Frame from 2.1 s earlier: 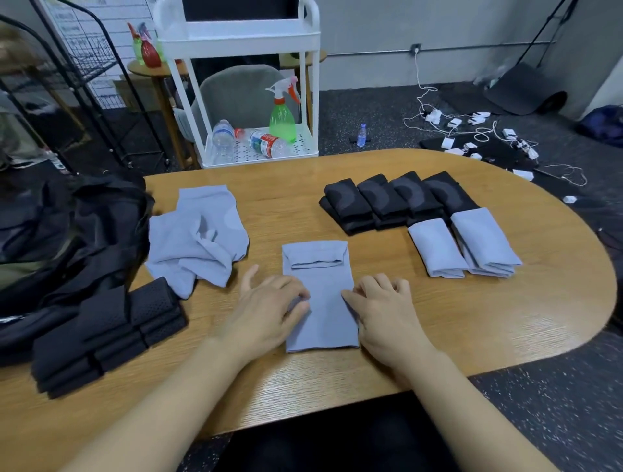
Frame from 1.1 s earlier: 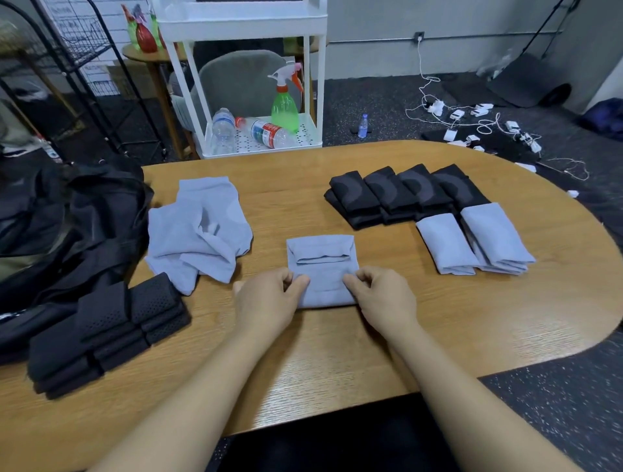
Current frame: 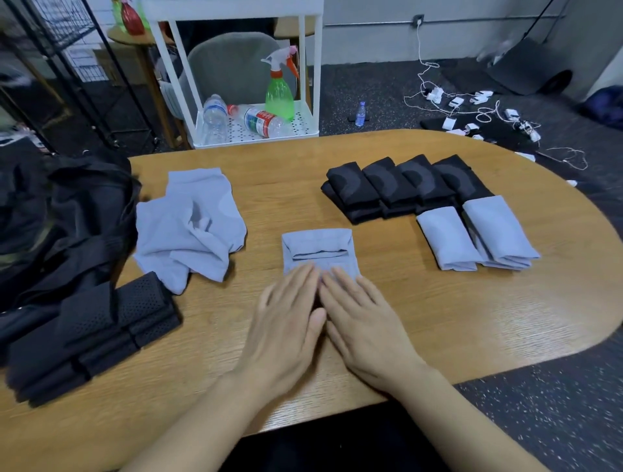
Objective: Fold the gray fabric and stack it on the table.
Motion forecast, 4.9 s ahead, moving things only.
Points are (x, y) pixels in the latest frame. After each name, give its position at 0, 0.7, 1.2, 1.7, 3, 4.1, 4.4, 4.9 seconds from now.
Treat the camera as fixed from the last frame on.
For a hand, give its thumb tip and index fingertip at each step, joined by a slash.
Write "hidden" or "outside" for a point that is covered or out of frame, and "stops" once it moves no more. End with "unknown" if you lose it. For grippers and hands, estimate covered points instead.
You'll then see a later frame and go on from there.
gray fabric sleeve: (319, 259) (320, 265) (322, 281) (327, 267) (329, 249) (317, 274) (331, 277) (343, 277)
left hand: (322, 303)/(318, 269) (309, 303)/(295, 284) (315, 311)/(311, 301) (309, 283)/(296, 297) (347, 259)/(331, 227) (299, 272)/(294, 251) (304, 257)/(288, 273) (313, 265)/(302, 268)
right hand: (328, 317)/(321, 280) (339, 296)/(349, 275) (349, 317)/(341, 288) (352, 281)/(336, 265) (337, 276)/(327, 239) (329, 287)/(338, 251) (368, 250)/(362, 256) (371, 269)/(369, 264)

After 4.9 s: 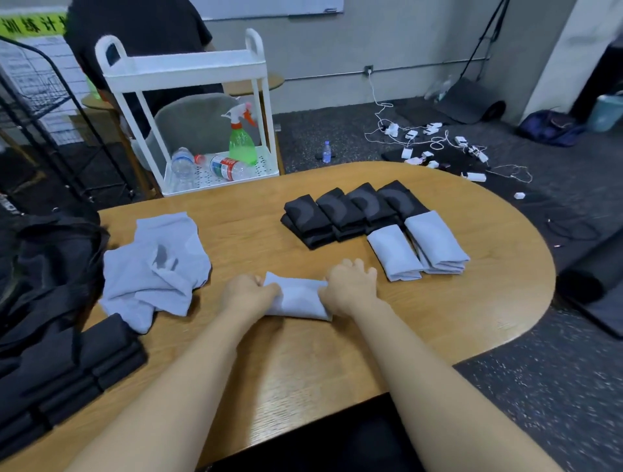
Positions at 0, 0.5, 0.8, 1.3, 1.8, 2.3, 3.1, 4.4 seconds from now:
gray fabric sleeve: (298, 297) (362, 280) (399, 246) (400, 245) (402, 236) (398, 237) (393, 241) (393, 241)
gray fabric sleeve: (161, 277) (161, 277) (161, 277) (161, 277) (161, 277) (161, 277) (161, 277) (168, 231)
left hand: (273, 290)/(262, 293) (337, 253)/(334, 246) (377, 219)/(392, 210) (383, 223)/(398, 216) (410, 244)/(404, 223) (401, 244)/(400, 224) (196, 278)/(200, 252) (129, 201)/(123, 191)
right hand: (326, 287)/(326, 283) (389, 281)/(394, 277) (423, 251)/(414, 250) (420, 255)/(417, 263) (416, 246)/(418, 239) (424, 243)/(418, 225) (222, 277)/(227, 263) (173, 215)/(152, 171)

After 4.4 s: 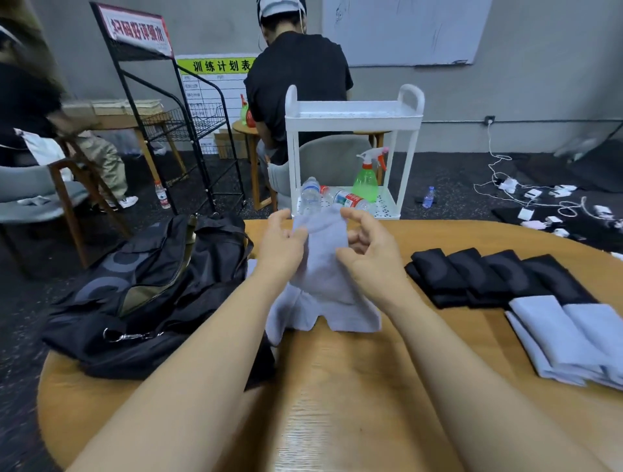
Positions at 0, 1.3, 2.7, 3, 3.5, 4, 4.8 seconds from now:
gray fabric sleeve: (321, 261) (399, 372) (391, 364) (393, 366) (397, 363) (395, 349) (396, 343)
left hand: (299, 228)/(292, 217) (388, 329)/(382, 296) (401, 415)/(378, 351) (402, 427)/(378, 350) (408, 462)/(400, 420) (389, 395)/(374, 401) (390, 347)/(371, 360)
right hand: (340, 251)/(335, 210) (391, 316)/(393, 292) (416, 390)/(420, 346) (422, 390)/(429, 348) (457, 420)/(431, 378) (425, 408)/(420, 397) (429, 356)/(442, 369)

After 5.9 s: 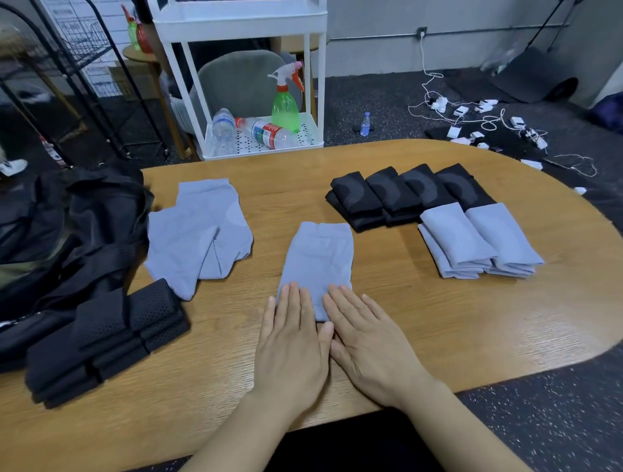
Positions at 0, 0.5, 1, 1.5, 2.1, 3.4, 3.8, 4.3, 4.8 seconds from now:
gray fabric sleeve: (317, 272) (337, 289) (347, 310) (330, 296) (346, 294) (340, 296) (340, 298) (341, 282) (340, 278)
left hand: (322, 316)/(299, 311) (314, 340)/(297, 284) (306, 314)/(304, 272) (358, 310)/(343, 311) (337, 309)/(351, 279) (330, 317)/(328, 304) (311, 349)/(327, 335) (326, 304)/(328, 304) (331, 275)/(305, 295)
right hand: (328, 328)/(330, 302) (312, 373)/(318, 336) (339, 341)/(334, 326) (362, 300)/(361, 290) (359, 318)/(374, 304) (368, 327)/(371, 319) (381, 365)/(354, 330) (361, 299)/(374, 317) (368, 278)/(376, 292)

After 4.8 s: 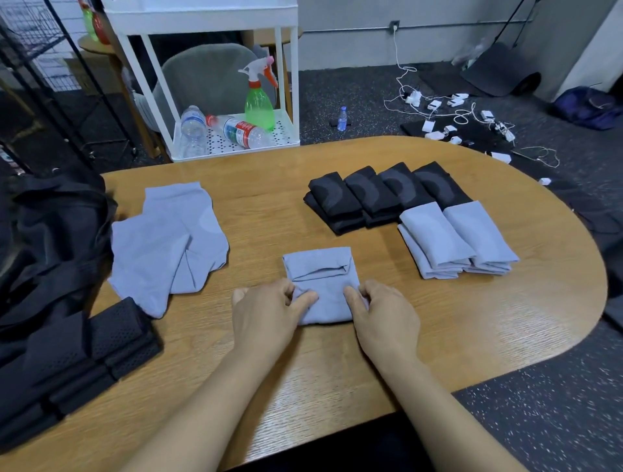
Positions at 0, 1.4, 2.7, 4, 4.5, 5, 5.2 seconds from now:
gray fabric sleeve: (322, 285) (326, 282) (332, 274) (325, 272) (328, 276) (360, 284) (385, 281)
left hand: (313, 282)/(287, 305) (332, 330)/(320, 287) (309, 265)/(301, 279) (339, 293)/(316, 252) (334, 295)/(313, 254) (356, 284)/(350, 254) (384, 283)/(381, 254)
right hand: (351, 284)/(358, 297) (339, 313)/(345, 288) (360, 268)/(376, 276) (339, 291)/(333, 252) (342, 297)/(340, 258) (379, 327)/(384, 303) (406, 319)/(410, 300)

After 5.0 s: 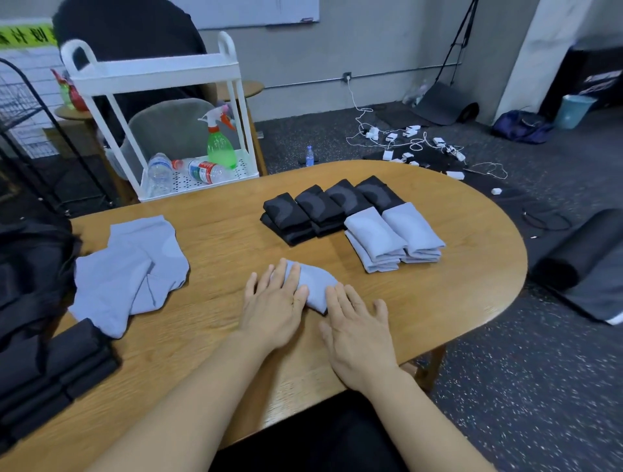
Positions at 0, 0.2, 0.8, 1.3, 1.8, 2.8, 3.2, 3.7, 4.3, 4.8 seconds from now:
gray fabric sleeve: (311, 286) (333, 280) (337, 260) (335, 253) stops
gray fabric sleeve: (109, 286) (109, 286) (109, 286) (109, 286) (109, 286) (121, 284) (130, 236) (238, 309) (257, 327) (256, 323)
left hand: (304, 284)/(299, 259) (327, 278)/(328, 256) (324, 254)/(325, 247) (317, 252)/(315, 244) (186, 253)/(195, 234) (93, 273)/(97, 261) (97, 227)/(98, 214) (188, 254)/(201, 248) (233, 279)/(224, 253) (224, 299)/(215, 268)
right hand: (325, 319)/(335, 300) (349, 307)/(355, 292) (333, 289)/(337, 275) (331, 289)/(339, 272) (223, 288)/(225, 269) (133, 252)/(110, 244) (146, 213)/(115, 201) (259, 257)/(243, 253) (240, 276)/(239, 256) (242, 281)/(256, 251)

